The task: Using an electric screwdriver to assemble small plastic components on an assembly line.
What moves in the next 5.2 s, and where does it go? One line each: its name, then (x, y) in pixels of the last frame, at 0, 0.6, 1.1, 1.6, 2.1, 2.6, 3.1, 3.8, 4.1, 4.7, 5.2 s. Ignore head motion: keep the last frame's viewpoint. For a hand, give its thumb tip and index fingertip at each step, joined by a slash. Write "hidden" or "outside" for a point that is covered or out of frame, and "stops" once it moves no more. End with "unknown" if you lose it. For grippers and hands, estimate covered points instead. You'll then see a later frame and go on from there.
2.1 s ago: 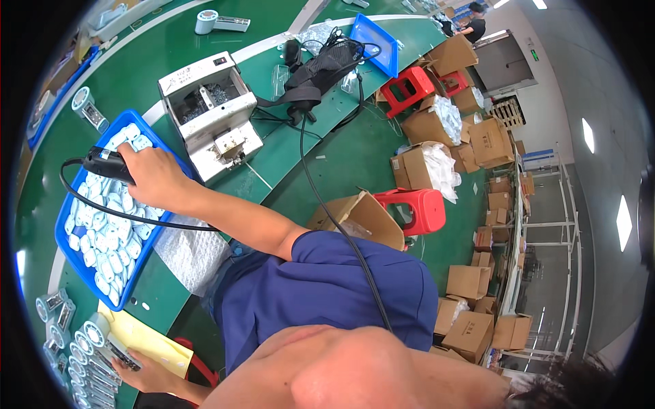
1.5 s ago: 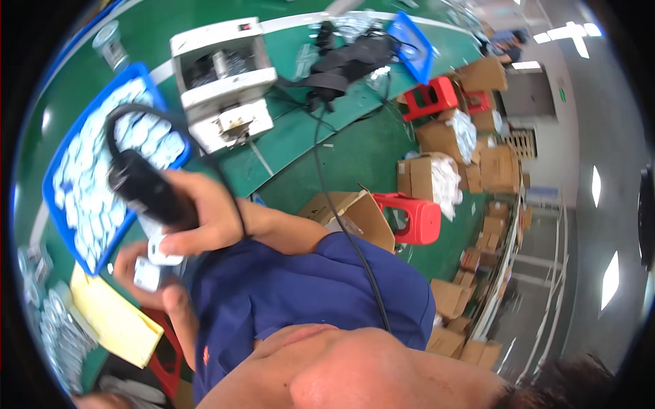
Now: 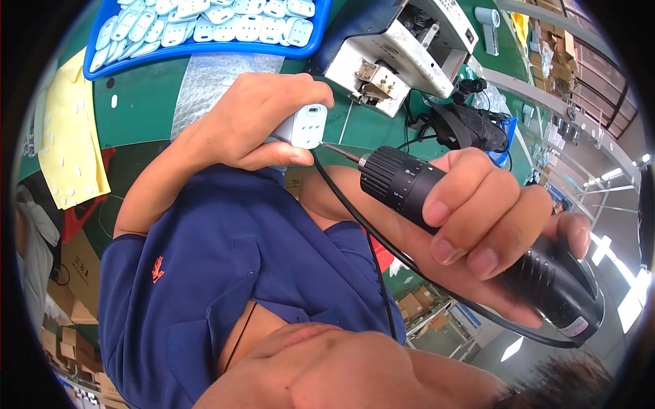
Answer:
black electric screwdriver: (476, 230) (464, 209) (491, 179) (464, 236) (441, 226) (437, 221) (442, 240) outside outside outside (288, 6)
light blue handheld fan: (293, 125) (300, 136) (297, 128) (302, 128) (305, 138) (305, 147) (308, 136) hidden hidden hidden hidden
light blue plastic end cap: (309, 126) (314, 133) (310, 127) (315, 130) (318, 134) (314, 142) (318, 135) hidden hidden hidden hidden
left hand: (307, 165)/(322, 100) (315, 171)/(327, 107) (313, 167)/(322, 101) (316, 175)/(328, 103) (316, 181)/(329, 106) (312, 186)/(327, 112) (318, 178)/(334, 107) unknown
right hand: (537, 328)/(594, 234) (545, 307)/(572, 210) (533, 269)/(553, 154) (516, 321)/(556, 245) (501, 308)/(539, 245) (494, 286)/(524, 250) (505, 332)/(522, 264) outside outside outside (235, 81)/outside

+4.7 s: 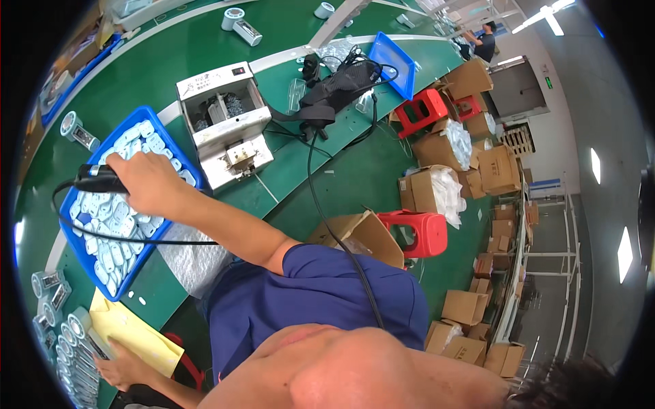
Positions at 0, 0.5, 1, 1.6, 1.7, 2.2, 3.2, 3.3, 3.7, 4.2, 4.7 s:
black electric screwdriver: (107, 180) (149, 199) (212, 215) (294, 129) (295, 119) (265, 124) (235, 97) (230, 99) (282, 154) (349, 149) (303, 118)
light blue handheld fan: (90, 337) (123, 352) (210, 253) (218, 230) (218, 229) (221, 229) (209, 236) (209, 236) (212, 240) stops
light blue plastic end cap: hidden (159, 240) (212, 250) (226, 223) (226, 223) (228, 221) (211, 236) (211, 236) (218, 235) stops
left hand: (101, 339)/(91, 352) (123, 350)/(108, 370) (229, 264)/(204, 226) (240, 238)/(221, 200) (240, 237)/(221, 199) (242, 241)/(221, 201) (224, 249)/(211, 224) (224, 248)/(210, 223) (235, 256)/(217, 214) (236, 258)/(219, 215) (239, 252)/(218, 211)
right hand: (134, 192)/(123, 171) (167, 246)/(136, 185) (224, 255)/(203, 211) (346, 144)/(275, 91) (350, 130)/(278, 74) (285, 122)/(254, 90) (230, 92)/(225, 83) (226, 95)/(223, 84) (313, 154)/(274, 123) (418, 187)/(387, 102) (381, 122)/(307, 61)

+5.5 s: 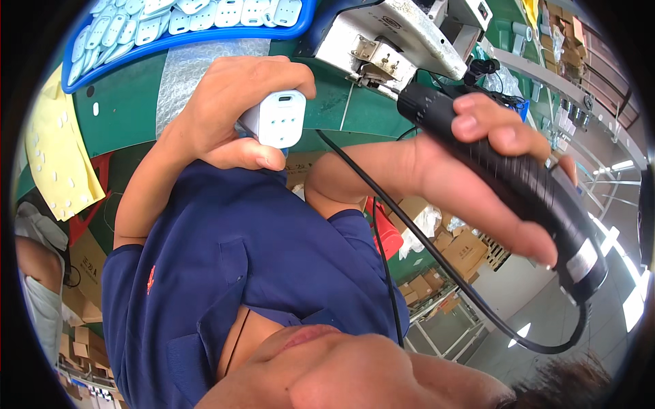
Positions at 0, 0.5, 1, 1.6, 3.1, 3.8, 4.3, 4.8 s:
black electric screwdriver: (504, 172) (485, 168) (485, 235) (480, 227) (475, 251) (523, 282) (494, 171) (390, 111)
light blue handheld fan: (264, 119) (271, 117) (280, 119) (292, 125) (293, 118) (295, 117) (252, 112) hidden
light blue plastic end cap: (281, 119) (290, 116) (302, 119) (315, 129) (312, 119) (289, 119) (256, 120) hidden
left hand: (278, 178)/(300, 87) (287, 166)/(310, 82) (296, 179)/(318, 86) (314, 180)/(330, 96) (312, 174)/(331, 86) (293, 168)/(297, 89) (252, 152)/(262, 71) unknown
right hand: (540, 274)/(571, 149) (541, 267)/(551, 123) (535, 378)/(613, 268) (531, 360)/(588, 272) (524, 358)/(585, 291) (467, 312)/(540, 270) (495, 220)/(482, 121) (354, 111)/(409, 94)

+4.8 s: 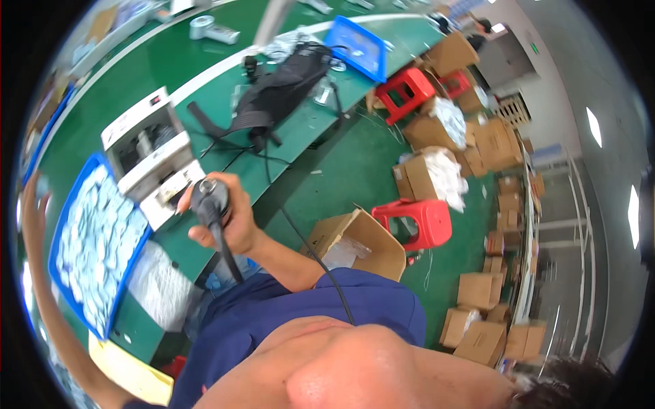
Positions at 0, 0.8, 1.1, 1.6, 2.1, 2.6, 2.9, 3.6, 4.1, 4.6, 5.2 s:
black electric screwdriver: (210, 202) (152, 195) (108, 176) (123, 187) (122, 176) (127, 249) (167, 240) (213, 147) (200, 222) (170, 237) (186, 229)
light blue handheld fan: hidden (83, 372) (83, 372) (83, 372) (85, 370) (126, 348) (156, 301) (157, 280) (161, 275) stops
light blue plastic end cap: hidden hidden hidden hidden hidden (153, 283) (166, 285) (173, 273) (180, 265) stops
left hand: (42, 189)/(40, 168) (73, 305)/(59, 289) (92, 357)/(80, 352) (111, 382)/(98, 380) (106, 380)/(95, 389) (123, 356)/(104, 314) (177, 303)/(157, 272) (190, 289)/(170, 248) (202, 295)/(176, 243) (200, 289)/(174, 240) (203, 289)/(176, 241)
right hand: (193, 231)/(206, 181) (138, 234)/(140, 179) (114, 200)/(115, 161) (134, 208)/(126, 172) (123, 205)/(125, 165) (132, 289)/(112, 235) (171, 291)/(157, 240) (268, 127)/(177, 75) (182, 214)/(124, 144) (120, 229)/(83, 198) (155, 230)/(108, 188)

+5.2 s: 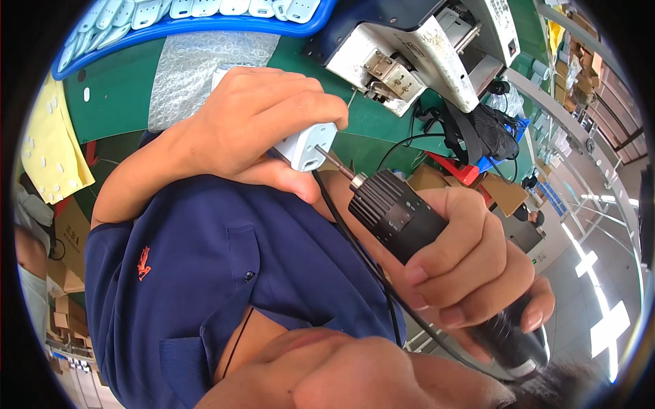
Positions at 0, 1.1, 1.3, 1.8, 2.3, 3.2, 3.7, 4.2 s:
black electric screwdriver: (450, 266) (498, 190) (485, 161) (472, 281) (461, 275) (379, 149) (457, 185) (388, 162)
left hand: (309, 210)/(331, 111) (310, 198)/(327, 110) (303, 204)/(319, 106) (297, 209)/(322, 106) (306, 211)/(331, 114) unknown
right hand: (493, 351)/(537, 324) (523, 289)/(566, 168) (523, 262)/(540, 135) (498, 385)/(558, 350) (497, 386)/(559, 354) (400, 206)/(391, 95) (473, 265)/(528, 203) (420, 226)/(425, 124)

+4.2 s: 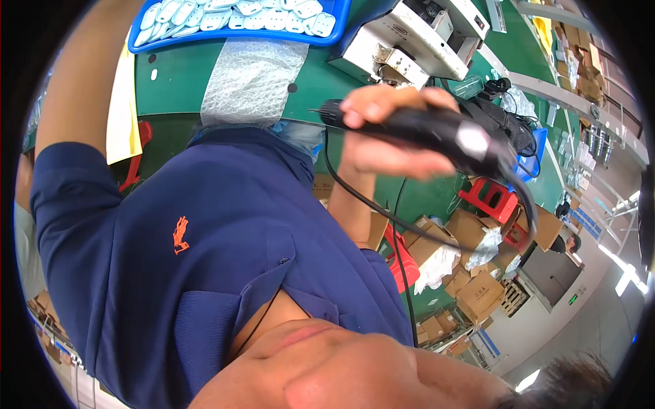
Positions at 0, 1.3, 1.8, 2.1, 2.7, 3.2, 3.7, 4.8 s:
black electric screwdriver: (414, 128) outside outside (309, 25) (372, 100) (363, 79) (321, 51) (337, 79)
light blue handheld fan: hidden hidden hidden (87, 86) (278, 74) (267, 92) (225, 83) (274, 98)
light blue plastic end cap: hidden hidden outside (237, 52) (301, 113) (306, 96) (267, 72) (311, 109)
right hand: (456, 191)/(438, 91) (245, 2)/outside outside (224, 65)/(264, 4) (296, 121)/(321, 74) (308, 101)/(332, 50) (275, 88)/(304, 37) (294, 116)/(311, 72)

